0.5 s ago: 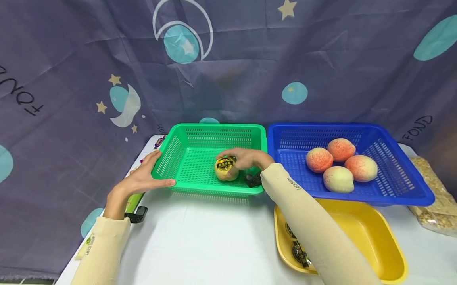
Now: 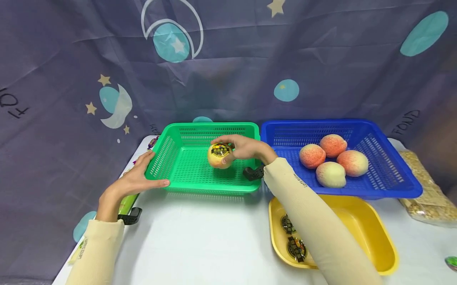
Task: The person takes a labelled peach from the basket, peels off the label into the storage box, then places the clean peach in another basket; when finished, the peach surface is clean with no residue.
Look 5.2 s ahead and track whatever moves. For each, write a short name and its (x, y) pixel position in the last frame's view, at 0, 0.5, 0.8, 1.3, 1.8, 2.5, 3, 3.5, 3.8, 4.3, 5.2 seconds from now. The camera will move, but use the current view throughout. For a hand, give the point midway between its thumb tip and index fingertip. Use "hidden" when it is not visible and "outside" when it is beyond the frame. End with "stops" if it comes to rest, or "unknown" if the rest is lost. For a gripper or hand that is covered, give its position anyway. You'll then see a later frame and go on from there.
yellow peach: (221, 156) (232, 154) (236, 164) (235, 205) (238, 221) (238, 219) (240, 221) (244, 224) (247, 225) (247, 222) (245, 220)
round black and gold label: (221, 150) (234, 148) (241, 158) (239, 198) (237, 215) (236, 214) (238, 217) (248, 221) (252, 225) (252, 217) (310, 185)
left hand: (166, 167) (167, 167) (169, 167) (197, 195) (217, 224) (241, 220) (244, 221) (251, 225) (253, 225) (253, 221) (251, 219)
right hand: (223, 154) (236, 151) (241, 161) (239, 203) (240, 220) (248, 214) (250, 215) (245, 221) (249, 224) (255, 212) (313, 175)

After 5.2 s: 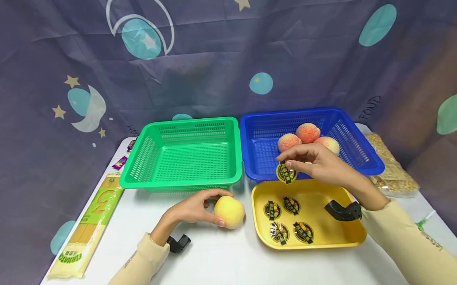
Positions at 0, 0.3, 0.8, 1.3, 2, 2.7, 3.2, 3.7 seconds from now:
yellow peach: (229, 212) (229, 212) (229, 212) (229, 211) (227, 214) (254, 158) (281, 144) (283, 156)
round black and gold label: (286, 173) (310, 185) (318, 209) stops
left hand: (235, 211) (235, 211) (235, 211) (234, 211) (232, 213) (259, 159) (289, 145) (293, 155)
right hand: (289, 163) (313, 176) (319, 200) (318, 206) (339, 186) (366, 153) stops

